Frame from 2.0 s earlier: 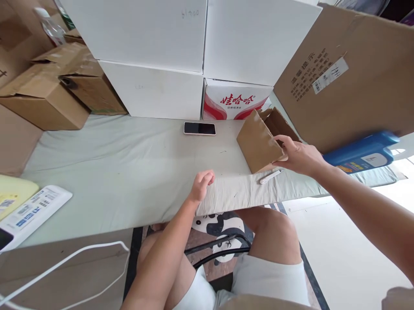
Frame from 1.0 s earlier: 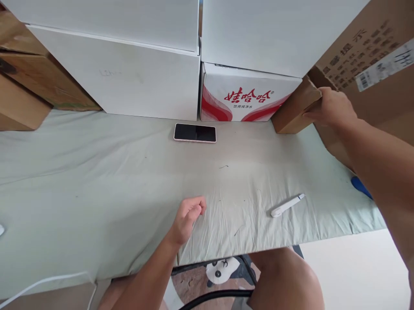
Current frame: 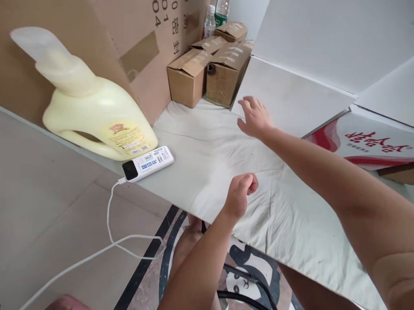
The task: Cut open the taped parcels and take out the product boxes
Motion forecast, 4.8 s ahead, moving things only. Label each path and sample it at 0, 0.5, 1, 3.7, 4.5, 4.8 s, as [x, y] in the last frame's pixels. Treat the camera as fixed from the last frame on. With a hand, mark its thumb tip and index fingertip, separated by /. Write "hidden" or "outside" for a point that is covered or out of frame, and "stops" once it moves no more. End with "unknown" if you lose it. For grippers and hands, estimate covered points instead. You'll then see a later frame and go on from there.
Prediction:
large taped cardboard parcel with a black mark: [228, 73] [224, 73] [216, 98] [357, 239] [348, 236] [347, 235]
white utility knife: [382, 263] [382, 263] [382, 263] outside outside outside
left hand: [253, 174]/[251, 192] [233, 163]/[237, 184] [209, 165]/[219, 178] [329, 224]/[305, 187] [316, 223]/[309, 191] [312, 220]/[309, 191]
right hand: [240, 119]/[238, 103] [221, 81]/[221, 79] [233, 120]/[224, 104] outside outside outside

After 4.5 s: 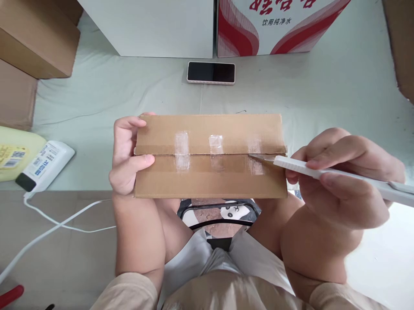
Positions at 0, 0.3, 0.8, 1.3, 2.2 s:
large taped cardboard parcel with a black mark: [211, 156] [211, 155] [208, 153] [212, 164] [215, 169]
white utility knife: [336, 177] [359, 175] [285, 132] [290, 121] hidden
white Super Meal product box: hidden hidden hidden [207, 158] [211, 178]
left hand: [157, 160]/[139, 128] [156, 160]/[139, 128] [134, 154]/[119, 123] [144, 151]/[125, 130] [170, 177]/[170, 154]
right hand: [311, 175]/[310, 179] [350, 171]/[343, 179] [275, 136]/[276, 127] [282, 139]/[286, 144] [276, 159]/[276, 154]

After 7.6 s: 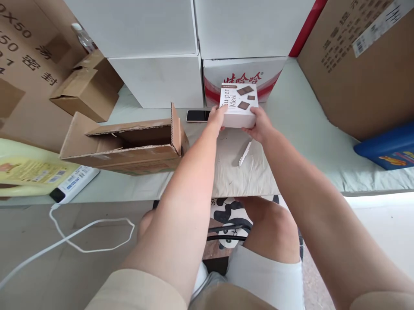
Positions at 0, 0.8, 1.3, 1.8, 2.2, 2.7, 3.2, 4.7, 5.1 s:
large taped cardboard parcel with a black mark: [126, 145] [126, 145] [126, 145] [126, 145] [126, 145] [137, 147] [222, 115] [283, 82] [283, 82]
white Super Meal product box: [239, 104] [272, 97] [287, 93] [281, 83] [256, 81] [256, 81] hidden hidden hidden
left hand: [229, 105]/[227, 107] [215, 154]/[216, 160] [215, 154]/[215, 163] [211, 153]/[212, 165] [212, 156]/[213, 167] [211, 170]/[208, 178] [218, 184]/[211, 186] [185, 156]/[179, 166] [148, 153]/[144, 166]

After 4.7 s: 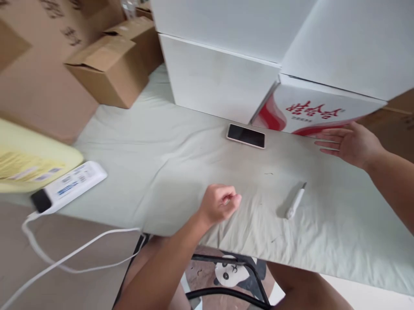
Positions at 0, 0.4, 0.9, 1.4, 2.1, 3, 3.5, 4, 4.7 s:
small taped cardboard parcel: [111, 71] [111, 71] [129, 77] [199, 143] [241, 189] [240, 190] [239, 189] [257, 195] [257, 195]
white utility knife: [296, 201] [296, 201] [296, 201] [296, 201] hidden [305, 211] [402, 219] [377, 283] [343, 263]
left hand: [236, 195]/[224, 205] [190, 180]/[178, 195] [145, 162]/[147, 185] [129, 170]/[139, 173] [238, 203]/[229, 172] [240, 198]/[229, 172] [240, 197]/[232, 171] [248, 207]/[237, 177] [249, 207]/[238, 177]
right hand: [340, 122]/[319, 131] [164, 113]/[161, 111] [99, 94]/[96, 77] [207, 166]/[201, 144] [311, 218]/[300, 196] [294, 199]/[296, 200] [389, 208]/[362, 186] [312, 247]/[316, 250] [293, 231]/[293, 234]

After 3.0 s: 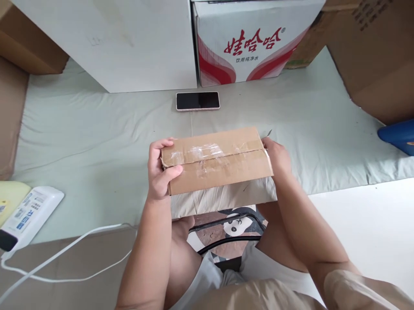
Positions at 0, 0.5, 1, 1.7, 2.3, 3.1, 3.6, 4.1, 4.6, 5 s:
small taped cardboard parcel: [217, 160] [216, 159] [225, 160] [224, 160] [224, 160] [228, 159] stops
white utility knife: [268, 157] [331, 132] [271, 198] [258, 191] [252, 191] [261, 194] [268, 192] [277, 189] [279, 181] [309, 161]
left hand: [182, 169]/[169, 148] [182, 167]/[170, 146] [187, 174]/[176, 150] [188, 174]/[177, 150] [189, 174]/[177, 150] [191, 175]/[180, 150] [191, 173]/[180, 149] [191, 172]/[180, 148] [192, 173]/[181, 148] [189, 171]/[179, 147]
right hand: [256, 150]/[258, 150] [318, 125]/[299, 114] [229, 189]/[231, 190] [219, 181]/[223, 183] [225, 181]/[222, 184] [229, 180]/[230, 186] unknown

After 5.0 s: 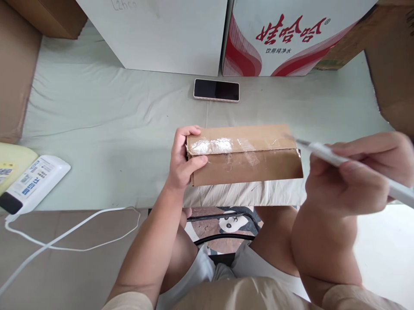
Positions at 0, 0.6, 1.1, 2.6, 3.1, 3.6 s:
small taped cardboard parcel: [244, 155] [239, 153] [244, 168] [250, 172] [253, 174] hidden
white utility knife: [356, 169] [290, 138] stops
yellow cream puff snack box: hidden [218, 148] [237, 172] [237, 182] [256, 132] hidden
left hand: [206, 161]/[197, 135] [183, 148]/[193, 128] [203, 136]/[178, 138] [235, 188]/[244, 174] [221, 164]/[235, 104] unknown
right hand: [335, 153]/[326, 158] [293, 147]/[292, 135] [306, 192]/[276, 168] [290, 198]/[277, 185] [284, 200]/[273, 160] [235, 179]/[220, 155]

